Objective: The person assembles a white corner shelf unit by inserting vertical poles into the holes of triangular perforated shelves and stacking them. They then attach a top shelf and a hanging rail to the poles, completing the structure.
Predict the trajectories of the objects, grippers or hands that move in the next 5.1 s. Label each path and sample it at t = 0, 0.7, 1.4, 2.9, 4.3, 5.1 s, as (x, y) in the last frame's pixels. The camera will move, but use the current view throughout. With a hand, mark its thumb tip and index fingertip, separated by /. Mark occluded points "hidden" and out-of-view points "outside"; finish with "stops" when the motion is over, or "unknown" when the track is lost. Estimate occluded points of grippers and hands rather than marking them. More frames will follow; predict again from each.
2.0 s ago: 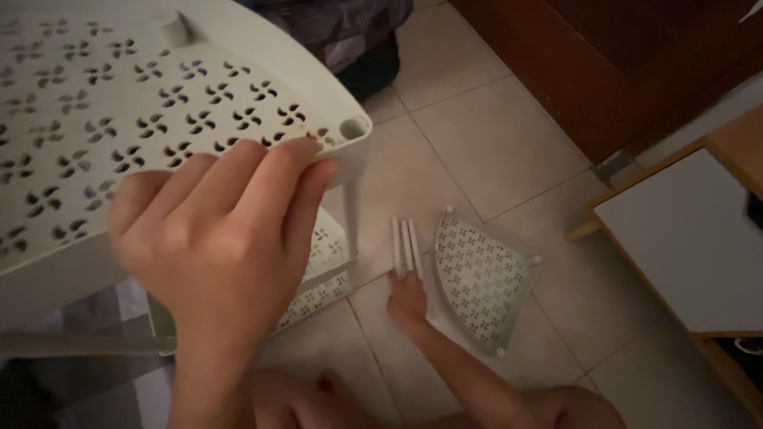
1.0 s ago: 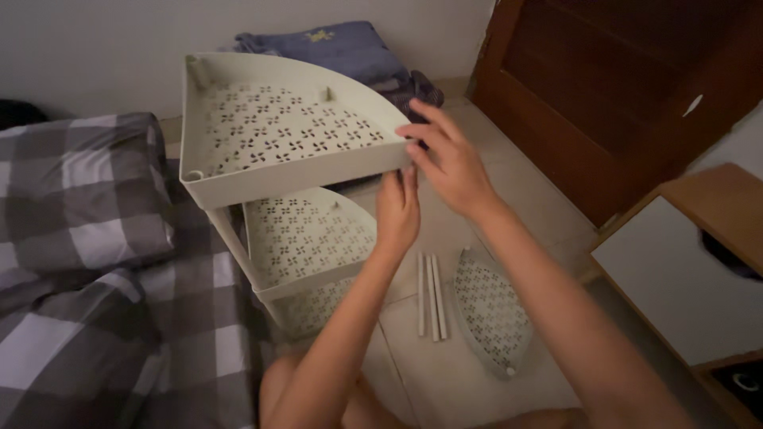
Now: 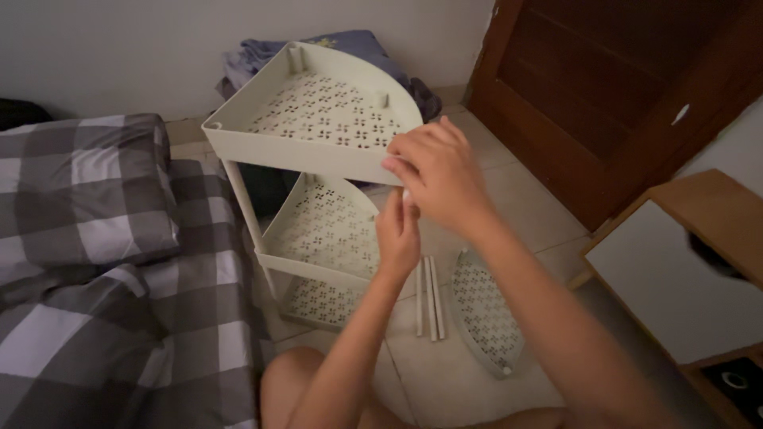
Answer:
white tiered corner shelf unit: (322, 229) (327, 241) (304, 244) (365, 223) (394, 242) (382, 228)
white perforated triangular tray: (322, 116) (317, 119) (340, 126) (373, 110) (437, 98) (412, 117)
white plastic pole: hidden hidden (237, 175) (285, 214) (334, 205) (554, 221)
white plastic pole: (244, 205) (267, 235) (359, 249) (425, 157) stops
white plastic pole: (402, 220) (420, 209) stops
left hand: (412, 198)/(413, 207) (272, 196)/(263, 182) (356, 216)/(354, 202) (289, 172)/(292, 167) (343, 179)/(346, 168) (338, 208)/(343, 201)
right hand: (385, 166)/(393, 160) (428, 144)/(433, 136) (331, 207)/(343, 188) (464, 161)/(461, 141) (337, 161)/(354, 139) (468, 210)/(463, 191)

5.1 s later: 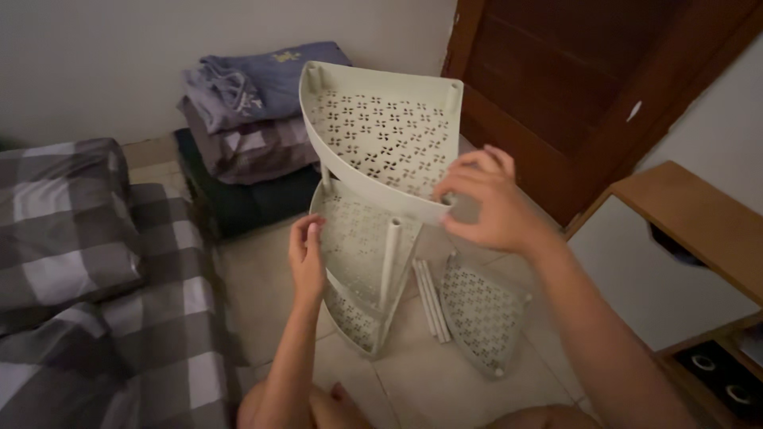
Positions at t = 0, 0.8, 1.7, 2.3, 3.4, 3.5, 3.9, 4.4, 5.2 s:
white tiered corner shelf unit: (360, 244) (399, 267) (408, 269) (448, 263) (440, 247) (435, 248) (414, 260) (405, 273) (374, 261)
white perforated triangular tray: (384, 137) (423, 147) (442, 126) (554, 122) (523, 280) (527, 282) (521, 294) stops
white plastic pole: (390, 262) (390, 262) (390, 262) hidden (496, 247) (495, 248) (506, 242) (517, 251) (441, 282)
white plastic pole: (325, 179) (312, 207) (333, 213) (331, 182) stops
left hand: (314, 226)/(318, 217) (313, 165)/(309, 156) (332, 185)/(338, 179) (348, 182)/(308, 168) (519, 248)/(513, 245) (518, 249)/(512, 246) (519, 249)/(508, 241) (450, 318)/(454, 311) (424, 324)/(420, 308)
right hand: (445, 221)/(438, 202) (558, 178)/(543, 170) (389, 175)/(408, 165) (505, 191)/(532, 182) (469, 271)/(472, 268) (468, 272)/(472, 268) (486, 283)/(483, 275) (500, 285)/(497, 266) (408, 300)/(421, 306)

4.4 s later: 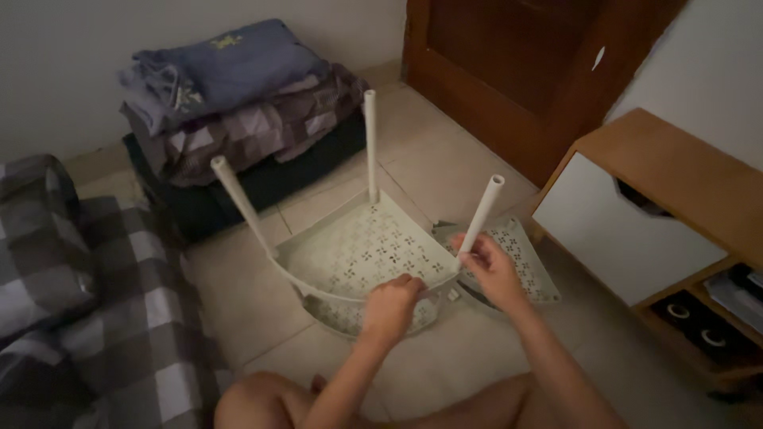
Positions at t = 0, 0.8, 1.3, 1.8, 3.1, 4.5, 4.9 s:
white tiered corner shelf unit: (364, 256) (329, 248) (328, 239) (331, 243) (336, 249) (304, 240) (303, 249)
white plastic pole: (478, 220) (398, 264) (395, 256) (437, 141) (414, 256) stops
white plastic pole: (372, 145) (372, 145) (372, 145) (372, 145) (404, 170) (385, 204) (391, 216)
left hand: (415, 296)/(419, 289) (389, 305)/(384, 290) (386, 304)/(381, 298) (389, 305)/(375, 303) (345, 325)/(338, 320) (379, 260)/(373, 257) (377, 263)/(373, 258)
right hand: (463, 257)/(460, 238) (371, 283)/(385, 287) (375, 266)/(382, 290) (419, 179)/(427, 190) (391, 198)/(389, 193) (364, 217)/(380, 234) (370, 232)/(385, 246)

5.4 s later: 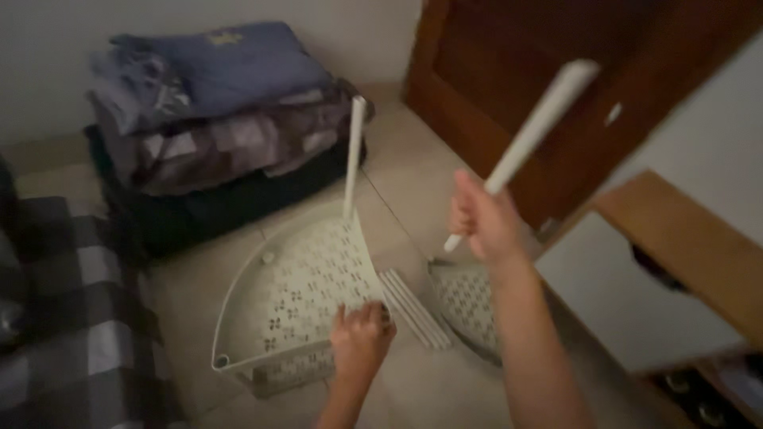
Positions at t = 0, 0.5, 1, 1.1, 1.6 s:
white plastic pole: (515, 157) (423, 298) (409, 297) (408, 294) hidden
white plastic pole: (353, 158) (353, 158) (353, 158) (353, 158) (408, 250)
left hand: (387, 323)/(377, 308) (387, 328)/(376, 314) (381, 327)/(372, 312) (376, 334)/(368, 319) (282, 378)/(284, 342)
right hand: (467, 181)/(478, 209) (424, 299)/(420, 281) (418, 325)/(411, 299) (418, 317)/(412, 292) (377, 278)/(385, 282)

